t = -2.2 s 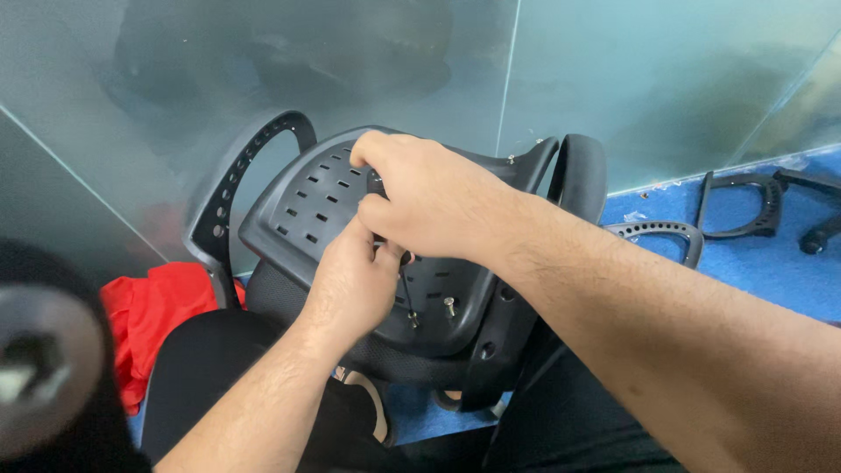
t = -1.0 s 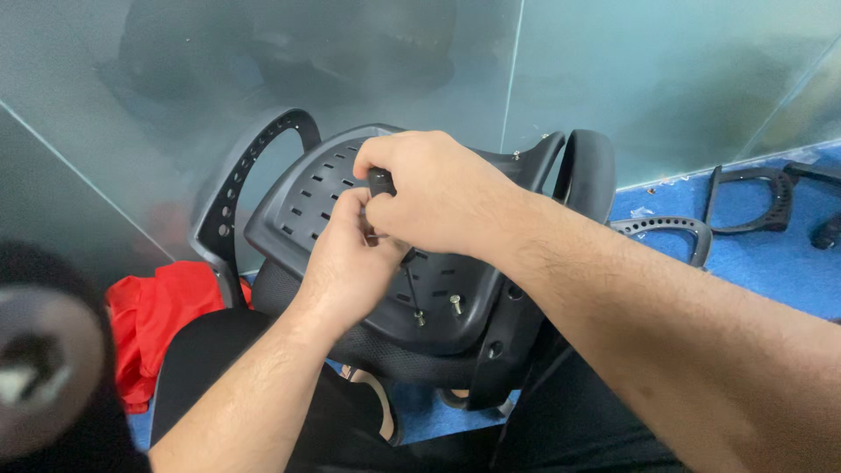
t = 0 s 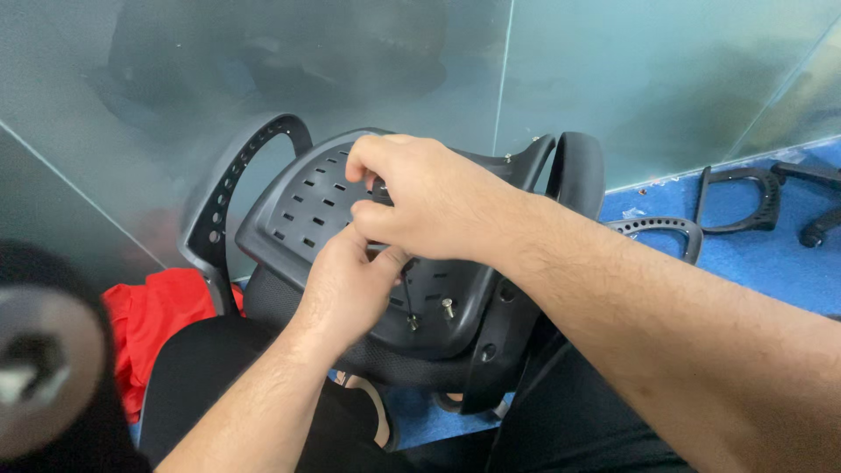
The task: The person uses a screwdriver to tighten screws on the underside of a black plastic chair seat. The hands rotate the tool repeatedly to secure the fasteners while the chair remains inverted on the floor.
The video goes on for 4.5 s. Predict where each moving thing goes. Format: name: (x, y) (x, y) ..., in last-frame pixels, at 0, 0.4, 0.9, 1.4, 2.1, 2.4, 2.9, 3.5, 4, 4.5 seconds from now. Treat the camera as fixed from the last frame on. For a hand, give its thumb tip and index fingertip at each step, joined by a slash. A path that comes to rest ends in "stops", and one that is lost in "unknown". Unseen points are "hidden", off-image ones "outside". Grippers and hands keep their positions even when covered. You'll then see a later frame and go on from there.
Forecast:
left hand: (410, 249)/(400, 248) (411, 246)/(405, 231) (417, 244)/(404, 226) (423, 241)/(387, 214) (405, 241)/(391, 224) (391, 232)/(388, 208) (401, 234)/(395, 225) (396, 240)/(386, 219) (402, 246)/(401, 229) (406, 239)/(402, 234)
right hand: (353, 207)/(349, 175) (369, 213)/(406, 193) (376, 216)/(415, 195) (366, 213)/(412, 196) (366, 218)/(403, 186) (374, 208)/(365, 180) (373, 224)/(366, 197) (375, 204)/(375, 177) (369, 222)/(365, 199) (359, 221)/(363, 178)

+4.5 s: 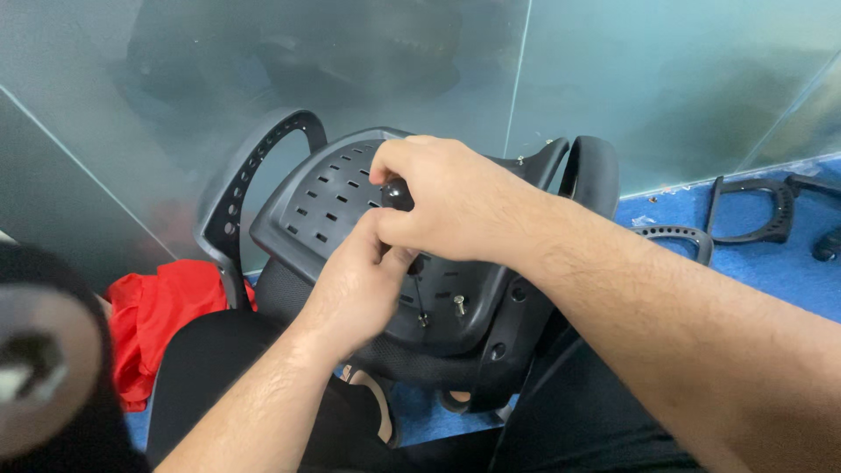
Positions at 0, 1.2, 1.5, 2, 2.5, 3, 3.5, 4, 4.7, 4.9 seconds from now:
left hand: (415, 238)/(411, 233) (421, 244)/(417, 227) (420, 235)/(408, 214) (424, 244)/(418, 227) (424, 252)/(415, 237) (423, 255)/(414, 235) (449, 267)/(436, 233) (418, 259)/(417, 238) (427, 261)/(415, 233) (418, 267)/(409, 252)
right hand: (370, 218)/(375, 176) (384, 211)/(398, 191) (385, 213)/(410, 204) (390, 220)/(433, 203) (384, 221)/(417, 196) (378, 230)/(415, 206) (393, 228)/(399, 216) (391, 222)/(409, 200) (374, 212)/(415, 196) (365, 217)/(407, 198)

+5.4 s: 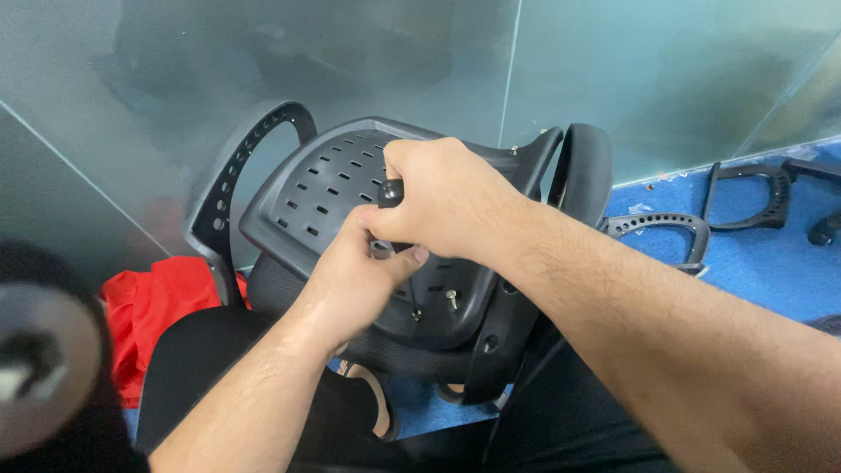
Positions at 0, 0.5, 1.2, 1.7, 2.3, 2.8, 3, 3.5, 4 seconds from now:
black-handled screwdriver: (403, 243) (416, 241) (439, 199) (436, 205) (423, 203) (432, 204) stops
left hand: (422, 251)/(400, 222) (432, 264)/(439, 265) (449, 224)/(458, 236) (456, 226)/(458, 204) (436, 220)/(449, 222) (454, 224)/(440, 221) (447, 229)/(436, 236) (447, 222)/(444, 224) (450, 220)/(437, 217)
right hand: (372, 222)/(412, 192) (392, 240)/(394, 204) (426, 179)/(438, 154) (408, 182)/(432, 165) (414, 149)/(393, 112) (401, 168)/(423, 140) (396, 152)/(401, 109) (408, 154)/(437, 135) (398, 161)/(432, 137)

